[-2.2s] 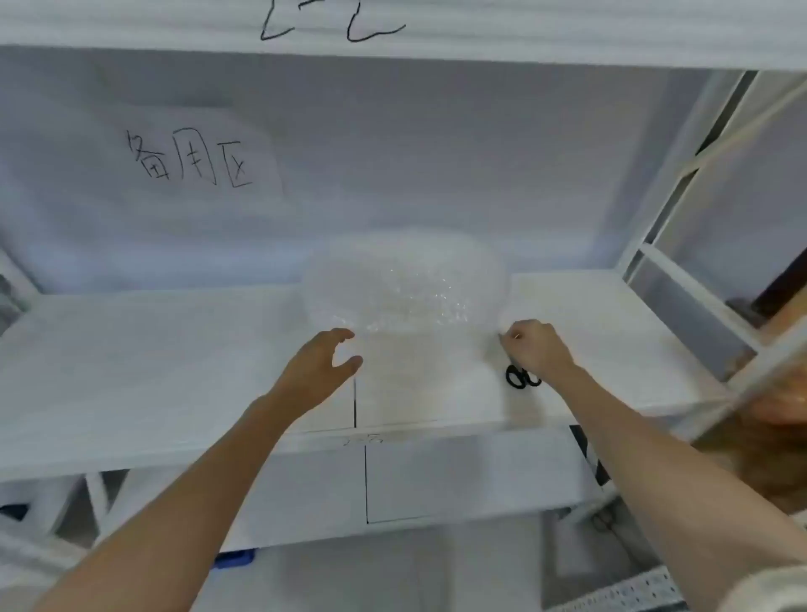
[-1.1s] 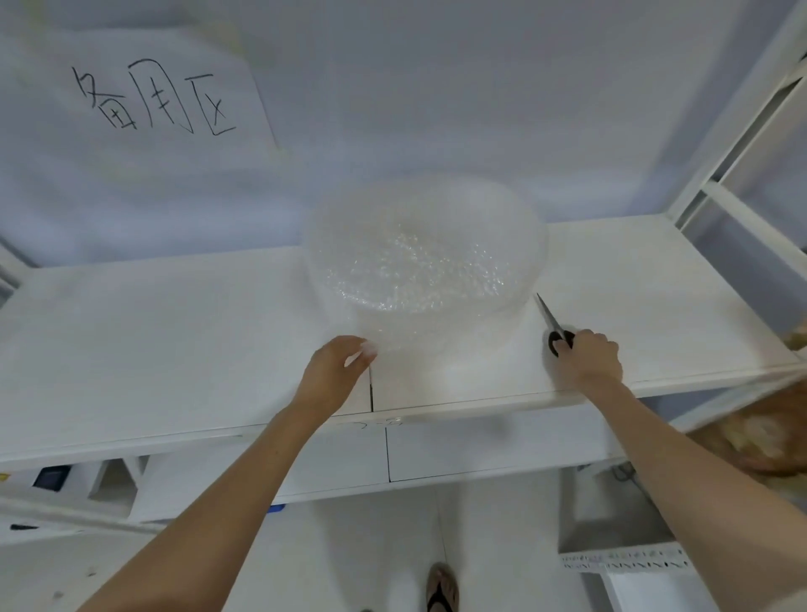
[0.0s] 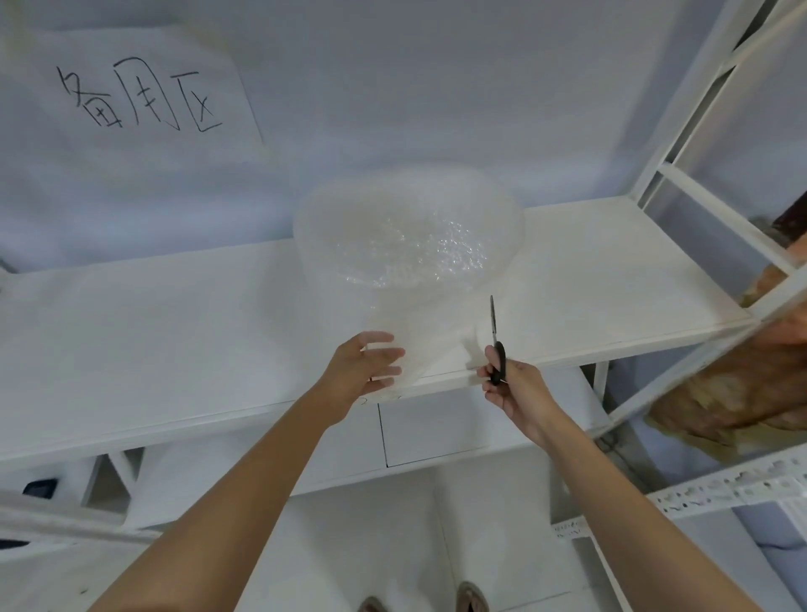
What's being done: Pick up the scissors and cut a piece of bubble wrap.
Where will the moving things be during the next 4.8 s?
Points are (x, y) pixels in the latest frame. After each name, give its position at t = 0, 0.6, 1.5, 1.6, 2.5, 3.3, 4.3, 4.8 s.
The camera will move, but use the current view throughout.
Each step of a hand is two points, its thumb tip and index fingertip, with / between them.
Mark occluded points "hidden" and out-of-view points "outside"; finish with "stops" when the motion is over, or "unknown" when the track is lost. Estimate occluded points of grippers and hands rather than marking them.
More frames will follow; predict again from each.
black-handled scissors: (497, 344) (467, 426) (419, 404) (419, 401) (419, 391) (415, 384) (409, 377) (406, 374)
left hand: (397, 352)/(396, 340) (405, 370)/(404, 367) (380, 370)/(379, 373) (379, 370)/(379, 372) (376, 369)/(378, 367) (380, 371)/(380, 371) (382, 374)/(380, 373) (386, 376)/(385, 375)
right hand: (483, 349)/(482, 368) (465, 428)/(474, 459) (419, 407)/(422, 436) (422, 404)/(423, 435) (418, 392)/(429, 418) (414, 382)/(424, 409) (408, 377)/(422, 404) (404, 376)/(415, 399)

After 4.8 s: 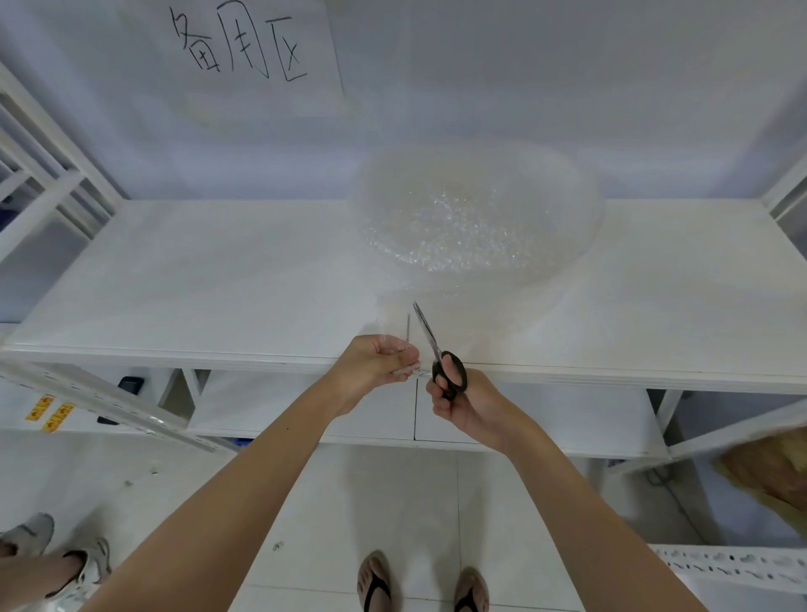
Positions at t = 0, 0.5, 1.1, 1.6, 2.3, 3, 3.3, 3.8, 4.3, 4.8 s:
black-handled scissors: (439, 356) (440, 355) (446, 359) (445, 359) (446, 348) stops
left hand: (419, 353)/(418, 352) (424, 360)/(424, 359) (411, 304)/(414, 318) (403, 318)/(405, 330) (402, 328)/(404, 335) (405, 318)/(399, 335) (406, 316)/(398, 336) (416, 316)/(403, 334) (413, 317)/(402, 335) (408, 314)/(399, 334)
right hand: (436, 357)/(443, 383) (435, 358)/(448, 384) (440, 369)/(456, 391) (444, 358)/(447, 392) (444, 350)/(457, 378) (436, 349)/(453, 377) (438, 346)/(444, 381) (449, 337)/(453, 371) (449, 342)/(457, 375) (442, 344)/(456, 373)

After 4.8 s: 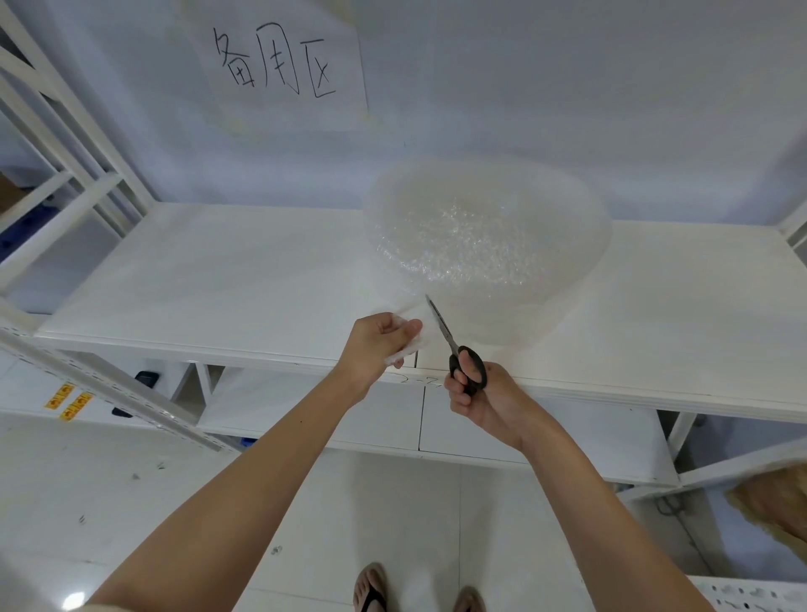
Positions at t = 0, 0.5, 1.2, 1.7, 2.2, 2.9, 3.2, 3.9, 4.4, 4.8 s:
black-handled scissors: (455, 350) (449, 359) (460, 343) (457, 342) (446, 345) (442, 332) (439, 327) (447, 318) (443, 350) (569, 303)
left hand: (419, 321)/(410, 339) (411, 318)/(403, 337) (414, 331)/(416, 334) (415, 333)/(416, 335) (410, 324)/(410, 335) (403, 336)/(408, 337) (403, 339)/(406, 341) (405, 329)/(402, 342) (396, 319)/(395, 332) (408, 315)/(405, 329)
right hand: (451, 351)/(464, 380) (455, 358)/(443, 392) (460, 344)/(468, 366) (458, 342)/(470, 369) (443, 345)/(453, 376) (437, 335)/(451, 366) (439, 326)/(442, 358) (440, 320)/(455, 351) (434, 370)/(436, 397) (557, 317)/(573, 343)

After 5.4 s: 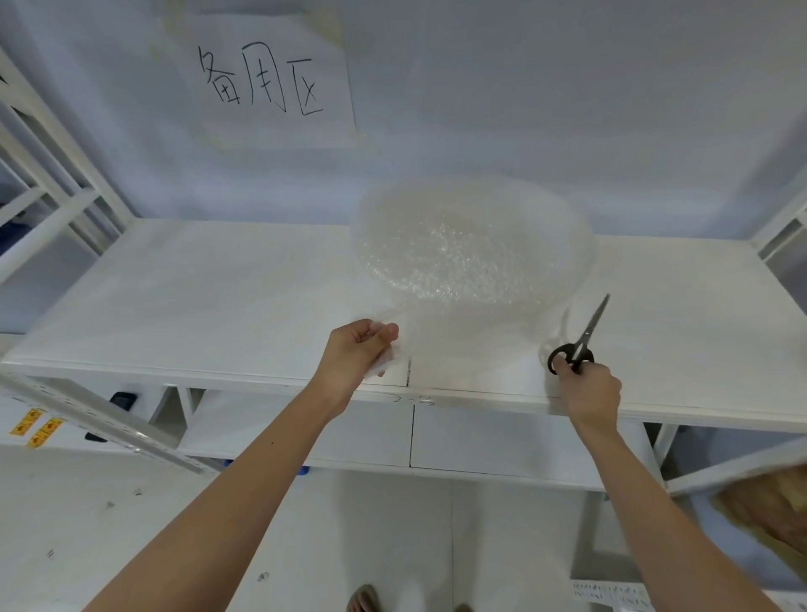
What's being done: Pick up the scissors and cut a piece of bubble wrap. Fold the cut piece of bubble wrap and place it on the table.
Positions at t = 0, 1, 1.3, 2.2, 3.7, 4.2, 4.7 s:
black-handled scissors: (581, 343) (555, 345) stops
large bubble wrap roll: (473, 261) (469, 264) (462, 264) (439, 259) (452, 252) (453, 254) (461, 257)
small bubble wrap piece: (382, 350) (383, 347) (371, 336) (327, 318) (272, 318) (255, 317) (279, 323)
left hand: (396, 325)/(393, 347) (385, 320)/(389, 330) (369, 315)/(377, 319) (318, 326)/(336, 309) (288, 319)/(278, 314) (263, 308)/(245, 314) (319, 312)/(305, 306)
right hand: (561, 357)/(566, 388) (555, 342)/(548, 365) (387, 319)/(389, 327) (363, 317)/(352, 309) (401, 346)/(391, 349) (412, 349)/(400, 354) (522, 347)/(507, 370)

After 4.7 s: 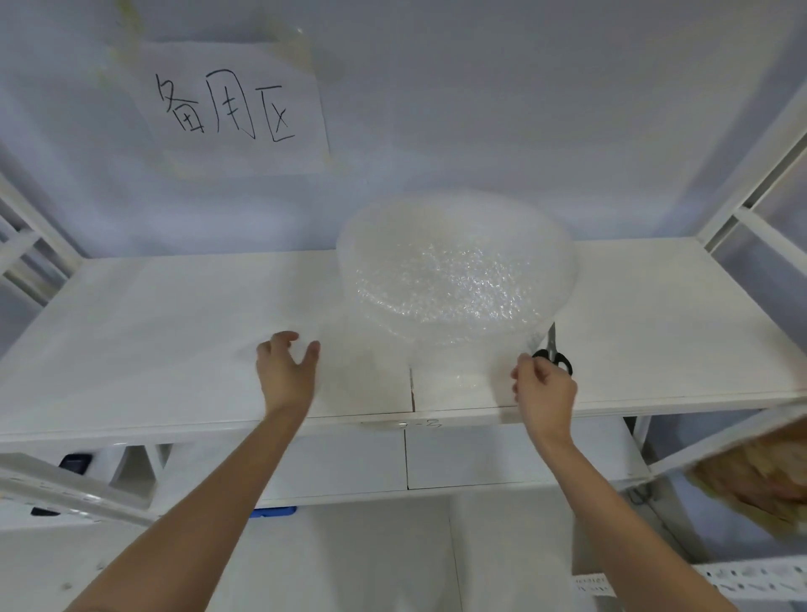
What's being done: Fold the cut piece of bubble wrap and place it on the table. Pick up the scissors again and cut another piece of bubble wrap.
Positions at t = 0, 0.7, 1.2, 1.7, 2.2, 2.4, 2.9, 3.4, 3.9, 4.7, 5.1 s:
black-handled scissors: (552, 352) (554, 351) (569, 365) (538, 472) (530, 488) (533, 481) (533, 488) (507, 472) (499, 455) (495, 444) (490, 444)
large bubble wrap roll: (456, 276) (465, 275) (467, 277) (470, 286) (479, 293) (484, 295) (483, 297) (480, 296) (477, 293) stops
left hand: (315, 345)/(297, 340) (430, 368)/(424, 358) (439, 383)/(436, 375) (456, 400)/(456, 399) (461, 417)/(462, 401) (469, 411)/(473, 394) (448, 431)/(449, 413) (446, 427)/(445, 409) (444, 416)/(437, 403) (439, 409)/(432, 401) (437, 406)/(432, 399)
right hand: (526, 360)/(514, 384) (549, 361)/(567, 372) (566, 372)/(561, 385) (535, 476)/(534, 503) (531, 492)/(527, 527) (538, 484)/(532, 525) (540, 499)/(532, 531) (506, 475)/(511, 513) (498, 460)/(504, 491) (493, 442)/(503, 478) (489, 441)/(495, 479)

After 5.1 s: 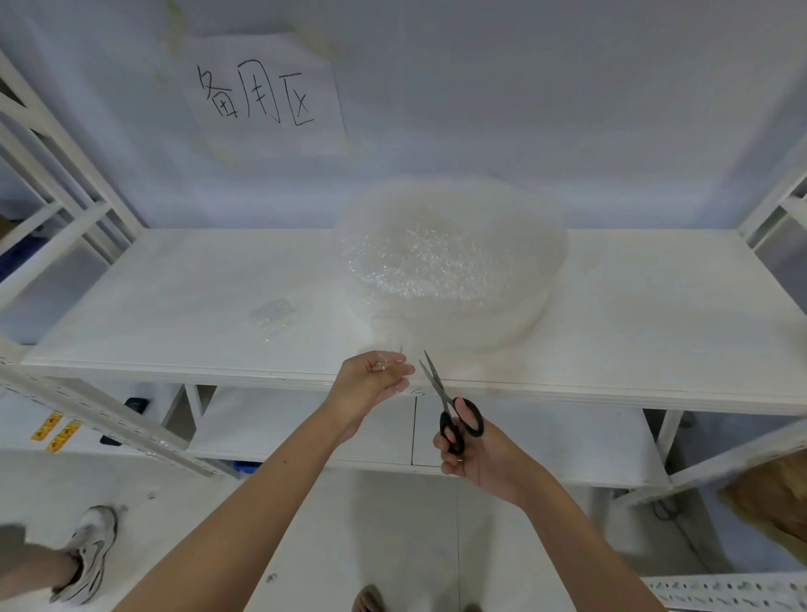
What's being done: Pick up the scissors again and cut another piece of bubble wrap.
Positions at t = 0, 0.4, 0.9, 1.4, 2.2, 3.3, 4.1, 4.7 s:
black-handled scissors: (449, 405) (448, 399) (444, 387) (448, 392) (443, 394) (436, 395) (439, 391) (437, 381)
left hand: (408, 368)/(407, 362) (407, 368)/(406, 361) (405, 368)/(405, 360) (404, 360)/(406, 353) (400, 365)/(403, 360) stops
right hand: (447, 401)/(451, 437) (447, 398)/(454, 429) (448, 385)/(446, 424) (445, 398)/(452, 420) (440, 393)/(454, 426) (436, 390)/(447, 434) (435, 388)/(449, 422) (434, 381)/(448, 406)

